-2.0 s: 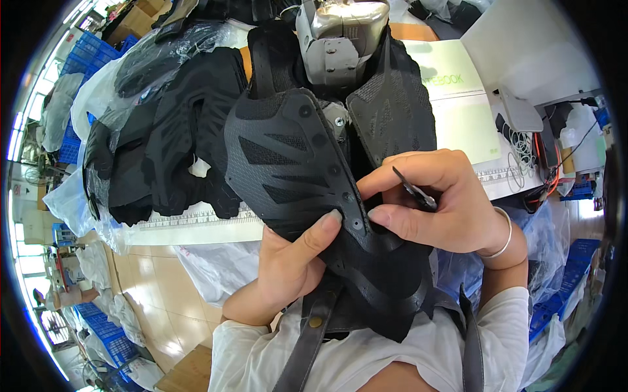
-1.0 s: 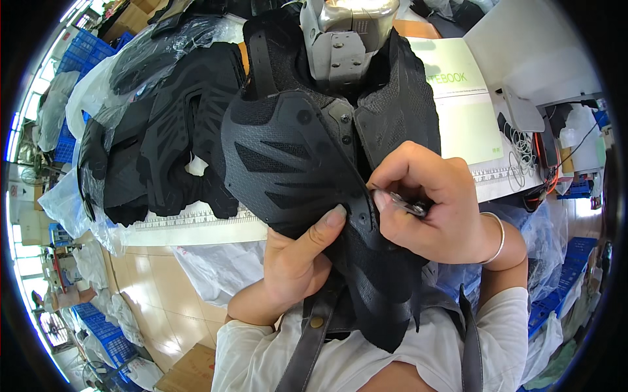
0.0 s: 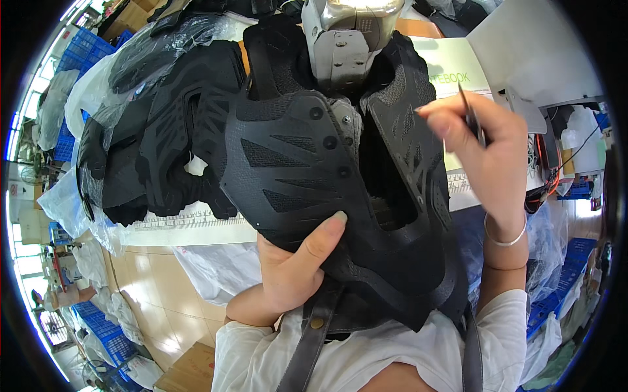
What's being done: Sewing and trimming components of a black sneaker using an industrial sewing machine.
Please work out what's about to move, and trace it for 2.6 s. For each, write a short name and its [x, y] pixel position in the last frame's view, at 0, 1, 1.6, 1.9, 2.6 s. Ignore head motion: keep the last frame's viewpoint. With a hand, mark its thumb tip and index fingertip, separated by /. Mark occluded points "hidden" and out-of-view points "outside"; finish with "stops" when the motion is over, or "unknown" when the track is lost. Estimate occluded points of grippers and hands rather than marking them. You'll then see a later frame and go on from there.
black sneaker upper: [339, 191] [331, 173] [348, 152] [363, 124] [357, 84]
metal thread snips: [472, 118] [455, 171] [495, 125] [496, 113] [483, 62]
left hand: [331, 222]/[325, 175] [292, 170]/[310, 132] [297, 137]/[271, 94] [293, 102]/[283, 75] [282, 19]/[272, 1]
right hand: [427, 125]/[428, 122] [444, 155]/[408, 170] [462, 134]/[446, 102] [462, 107]/[449, 82] [450, 52]/[436, 46]

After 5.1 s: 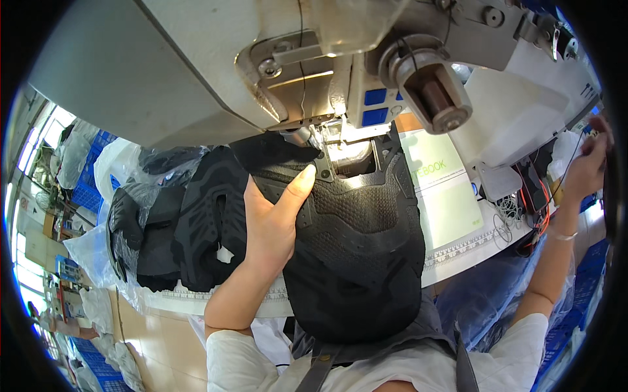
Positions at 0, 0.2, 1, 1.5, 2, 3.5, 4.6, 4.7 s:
black sneaker upper: [343, 194] [323, 197] [331, 197] [328, 196] [325, 198] [336, 189] [337, 182] [337, 184]
metal thread snips: hidden [431, 234] [377, 150] [350, 157] [367, 177] [435, 161] [438, 158] [437, 166]
left hand: [304, 176]/[295, 154] [289, 180]/[281, 159] [296, 178]/[288, 155] [297, 175]/[292, 156] [297, 179]/[293, 157] [296, 171]/[289, 151] [299, 177]/[289, 153] [302, 182]/[290, 156]

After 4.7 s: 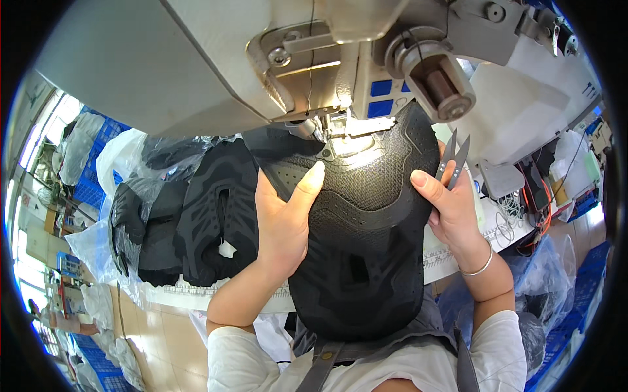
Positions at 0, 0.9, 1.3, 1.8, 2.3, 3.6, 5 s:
metal thread snips: [453, 162] [466, 177] [456, 183] [462, 161] [448, 148] [444, 157] [438, 151]
left hand: [318, 171]/[306, 144] [319, 170]/[300, 139] [334, 179]/[318, 159] [297, 215]/[288, 217] [310, 157]/[320, 181] [306, 153]/[313, 140] [311, 160]/[323, 158]
right hand: [419, 169]/[415, 165] [443, 155]/[440, 144] [418, 171]/[425, 150] [435, 164]/[428, 140] [418, 157]/[405, 142] [406, 163]/[400, 152] [409, 155]/[411, 162]

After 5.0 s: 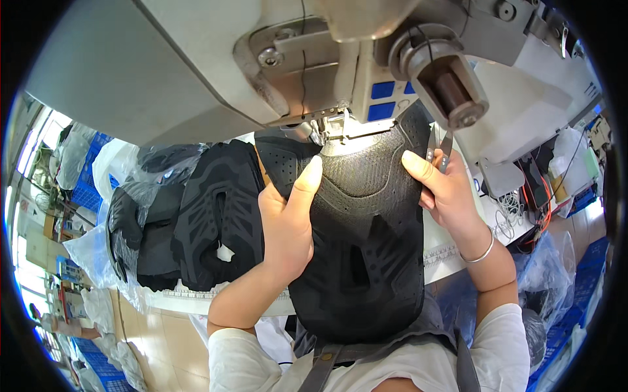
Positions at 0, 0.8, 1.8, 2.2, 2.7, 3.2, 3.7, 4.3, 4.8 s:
black sneaker upper: [353, 169] [350, 176] [345, 183] [348, 184] [349, 182] [350, 180] [349, 174] [353, 188] [340, 187]
metal thread snips: [439, 151] [436, 183] [429, 125] [450, 136] [448, 133] [446, 133] [445, 138] [451, 177] [447, 215]
left hand: [309, 162]/[320, 160] [295, 213]/[316, 187] [308, 190]/[320, 194] [335, 189]/[341, 196] [331, 186]/[335, 189] [322, 178]/[325, 178] [315, 167]/[317, 165] [326, 181]/[344, 203] [343, 207]/[355, 207]
right hand: [409, 156]/[411, 163] [408, 189]/[409, 219] [420, 140]/[415, 134] [428, 147]/[418, 125] [426, 146]/[415, 126] [423, 145]/[412, 126] [424, 151]/[411, 129] [424, 185]/[416, 154] [421, 212]/[412, 194]

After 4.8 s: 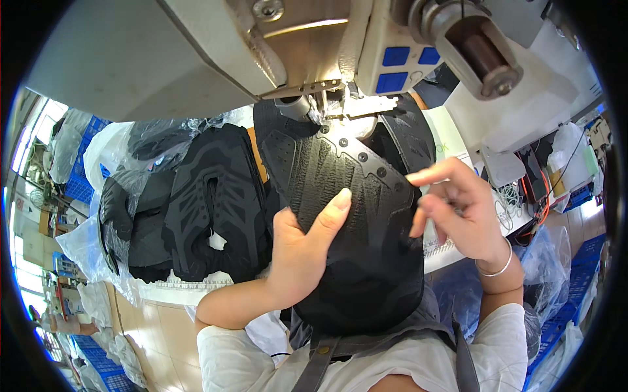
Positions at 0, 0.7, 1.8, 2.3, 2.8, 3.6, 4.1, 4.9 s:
black sneaker upper: [339, 171] [327, 175] [304, 158] [289, 138] [279, 136] [229, 273] [289, 284] [237, 271]
metal thread snips: [451, 204] [481, 167] [465, 137] [449, 121] [429, 86] [446, 147] [454, 215] [428, 244]
left hand: [342, 192]/[354, 193] [305, 206]/[316, 197] [279, 145]/[283, 139] [274, 124]/[282, 123] [239, 74]/[245, 66] [138, 288]/[161, 230] [178, 277]/[219, 221] [138, 247]/[156, 243]
right hand: [424, 200]/[415, 180] [448, 177]/[442, 162] [438, 138]/[423, 125] [425, 129]/[411, 124] [403, 98]/[394, 101] [375, 274]/[344, 223] [435, 211]/[382, 215] [390, 268]/[373, 243]

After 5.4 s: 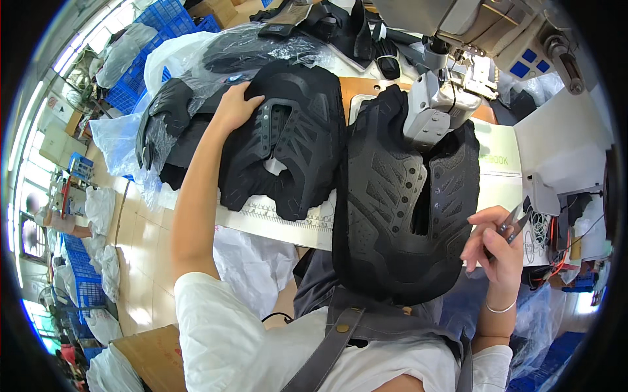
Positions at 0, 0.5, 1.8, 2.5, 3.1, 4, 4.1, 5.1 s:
black sneaker upper: [294, 132] [307, 139] stops
metal thread snips: [512, 223] [515, 236] [432, 231] [424, 228] [429, 225] [434, 222] [426, 234] [432, 234]
left hand: [263, 100]/[253, 88] [304, 98]/[327, 97] [428, 140]/[444, 151] [429, 136]/[442, 149] [424, 136]/[440, 148] [427, 137]/[441, 151] [426, 140]/[440, 151] [431, 137]/[444, 150]
right hand: [490, 231]/[473, 219] [502, 221]/[493, 210] [427, 237]/[444, 220] [420, 235]/[440, 219] [428, 227]/[437, 218] [424, 230]/[437, 224] stops

